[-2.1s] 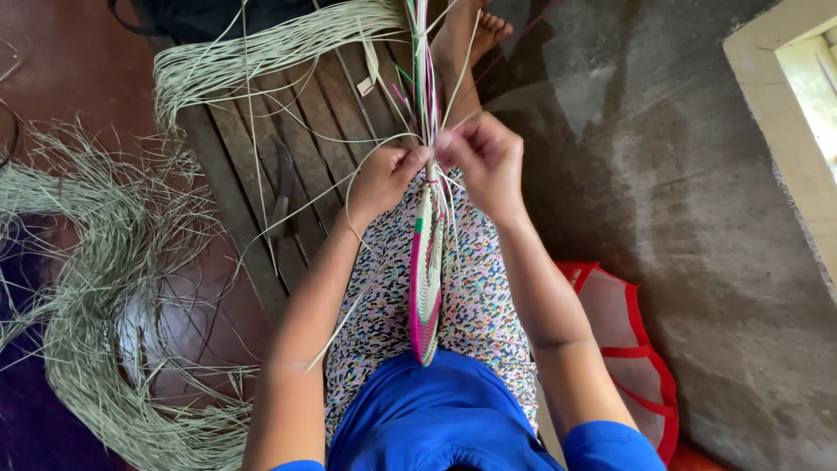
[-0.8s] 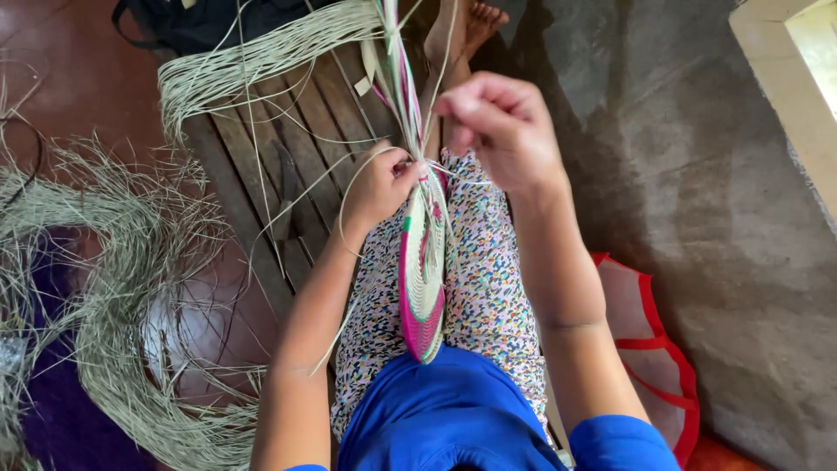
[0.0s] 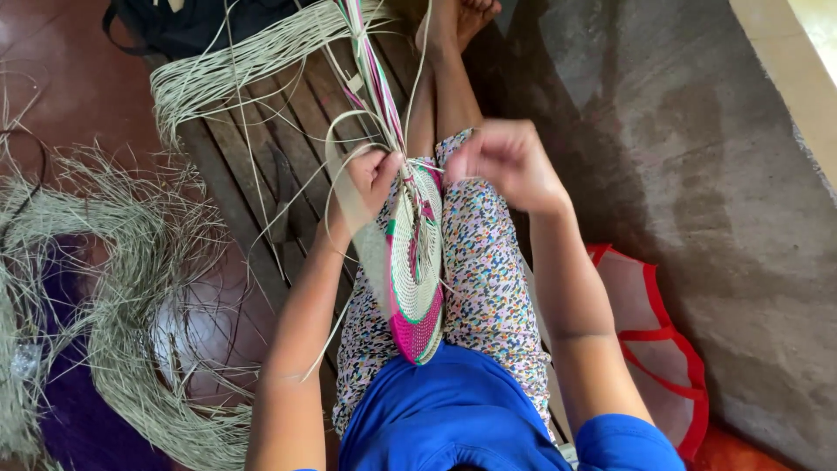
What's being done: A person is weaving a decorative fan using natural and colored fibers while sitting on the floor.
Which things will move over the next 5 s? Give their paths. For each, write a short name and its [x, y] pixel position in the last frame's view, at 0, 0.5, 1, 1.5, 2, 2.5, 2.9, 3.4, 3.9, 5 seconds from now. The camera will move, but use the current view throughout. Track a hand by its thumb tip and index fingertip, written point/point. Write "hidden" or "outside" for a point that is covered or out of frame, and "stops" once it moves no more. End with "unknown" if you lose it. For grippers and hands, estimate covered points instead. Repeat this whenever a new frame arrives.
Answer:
round woven fan with magenta and green bands and a fiber handle: [418, 239] [418, 237] [412, 241] [405, 250] [450, 251] [452, 252] [458, 269] [458, 260] [437, 231] [436, 239]
left hand: [406, 160]/[388, 182] [412, 160]/[392, 172] [399, 169]/[377, 191] [389, 174]/[380, 186] [453, 175]/[435, 194] [466, 176]/[439, 192] [461, 191]/[441, 201] [447, 183]/[433, 188] [431, 162]/[417, 176] [439, 172]/[419, 180]
right hand: [452, 170]/[454, 166] [423, 163]/[422, 169] [408, 219]/[405, 161] [391, 230]/[423, 190] [455, 171]/[463, 162] [471, 201]/[481, 197] [581, 178]/[565, 153] [434, 208]/[458, 163] [426, 178]/[444, 153] [440, 176]/[440, 176]

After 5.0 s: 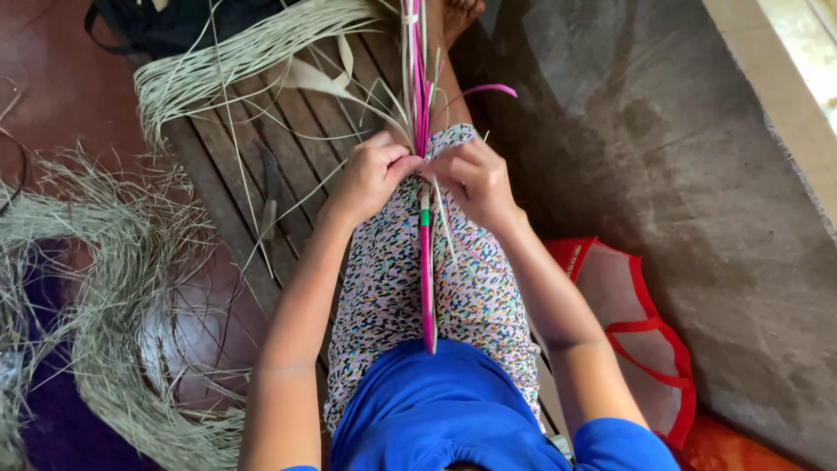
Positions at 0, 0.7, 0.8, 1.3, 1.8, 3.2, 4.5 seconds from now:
left hand: [427, 166]/[407, 174] [409, 160]/[388, 171] [406, 161]/[388, 169] [405, 156]/[386, 167] [393, 162]/[382, 169] [439, 155]/[422, 173] [450, 150]/[416, 160]
right hand: [427, 170]/[427, 169] [439, 233]/[448, 234] [433, 205]/[434, 199] [416, 168]/[417, 173] [417, 166]/[410, 139] [470, 167]/[467, 185] [462, 341]/[470, 325]

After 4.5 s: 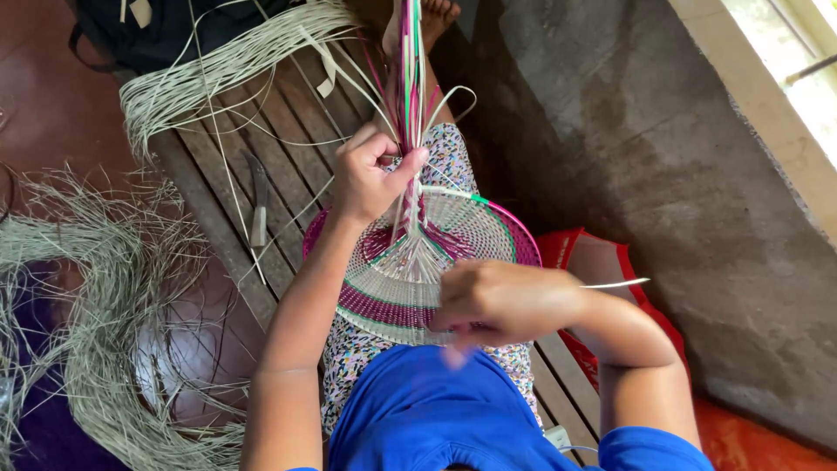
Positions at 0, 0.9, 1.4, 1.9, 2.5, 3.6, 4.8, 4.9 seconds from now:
round woven fan with magenta and green bands and a fiber handle: [413, 238] [449, 251] [413, 256] [407, 248] [414, 244] [417, 241] [386, 255] [382, 258]
left hand: [429, 153]/[396, 164] [432, 169]/[410, 186] [397, 157]/[384, 170] [402, 169]/[390, 180] [401, 168]/[381, 187] [413, 181]/[389, 177] [372, 173]/[358, 186] [369, 176]/[352, 187]
right hand: [446, 336]/[454, 321] [411, 202]/[426, 151] [388, 173]/[406, 129] [387, 179]/[410, 137] [410, 181]/[413, 177] [422, 126]/[419, 145] [364, 203]/[367, 191] [355, 206]/[367, 191]

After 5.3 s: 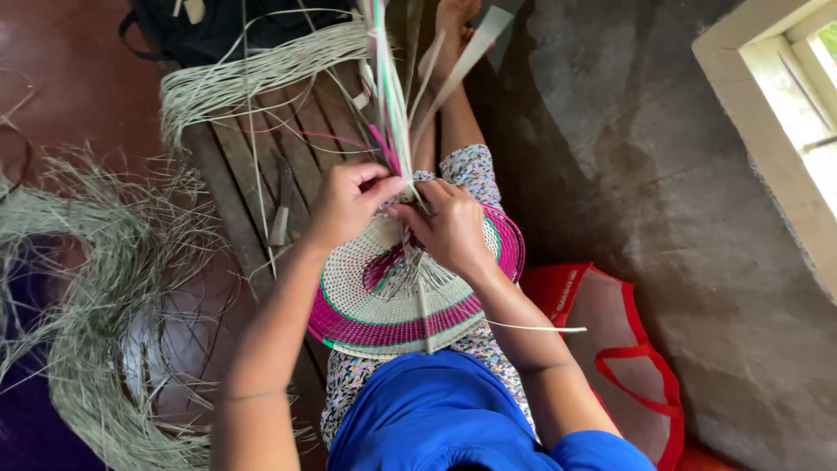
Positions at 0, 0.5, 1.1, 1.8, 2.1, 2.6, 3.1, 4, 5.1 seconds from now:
round woven fan with magenta and green bands and a fiber handle: [412, 251] [449, 253] [449, 256] [465, 268] [453, 257] [440, 250] [446, 252] [442, 249] [432, 248]
left hand: [404, 188]/[395, 195] [460, 191]/[446, 199] [473, 203]/[446, 190] [453, 179]/[447, 173] [446, 174]/[425, 188] [449, 177]/[426, 183] [433, 181]/[435, 188] [440, 176]/[423, 190] [428, 177]/[419, 181]
right hand: [394, 213]/[414, 189] [454, 183]/[473, 184] [504, 180]/[499, 200] [516, 349]/[507, 294] [446, 333]/[458, 283] [463, 193]/[486, 165] [441, 142]/[455, 124] [433, 206]/[447, 185] [437, 124]/[455, 100]

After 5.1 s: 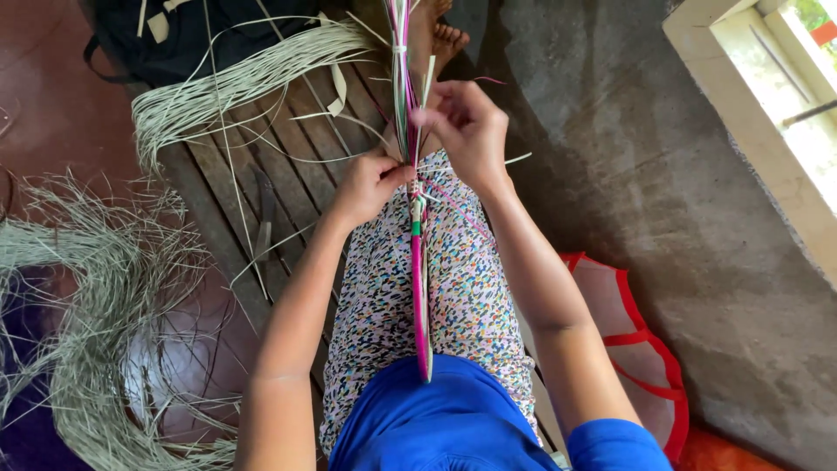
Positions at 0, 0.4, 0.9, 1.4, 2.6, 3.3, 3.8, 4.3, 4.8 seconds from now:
round woven fan with magenta and green bands and a fiber handle: [418, 246] [416, 246] [413, 246] [409, 246] [424, 254] [435, 250] [432, 250] [441, 258] [447, 265]
left hand: [410, 175]/[402, 179] [410, 159]/[388, 187] [405, 170]/[385, 185] [397, 170]/[375, 188] [428, 170]/[419, 183] [445, 177]/[426, 181] [447, 176]/[420, 183] [456, 189]/[425, 191] [449, 184]/[427, 188]
right hand: [413, 121]/[429, 95] [424, 184]/[428, 187] [424, 192]/[426, 192] [414, 161]/[417, 153] [412, 242]/[414, 250] [452, 150]/[460, 130] [419, 288]/[433, 292] [481, 172]/[473, 178] [414, 215]/[421, 175]

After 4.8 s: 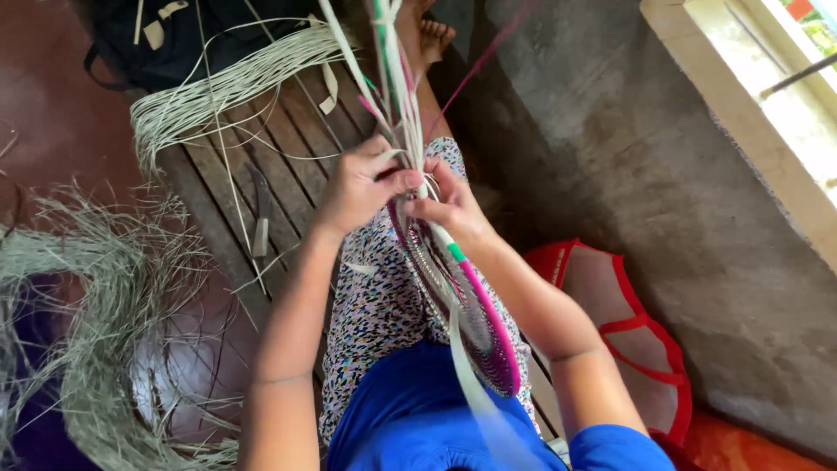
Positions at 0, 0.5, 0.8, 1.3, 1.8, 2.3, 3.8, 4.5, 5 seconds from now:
round woven fan with magenta and green bands and a fiber handle: [437, 256] [403, 242] [406, 243] [407, 244] [405, 244] [401, 241] [389, 241] [440, 243] [448, 247]
left hand: [432, 175]/[412, 181] [400, 160]/[389, 177] [401, 164]/[393, 174] [392, 162]/[389, 177] [404, 178]/[390, 178] [397, 160]/[384, 180] [369, 169]/[360, 186] [445, 167]/[427, 179] [471, 186]/[438, 185]
right hand: [403, 210]/[409, 171] [389, 183]/[409, 153] [397, 139]/[387, 118] [395, 166]/[407, 157] [407, 175]/[408, 174] [385, 142]/[389, 127] [371, 226]/[396, 189] [454, 206]/[476, 196] [476, 185]/[481, 186]

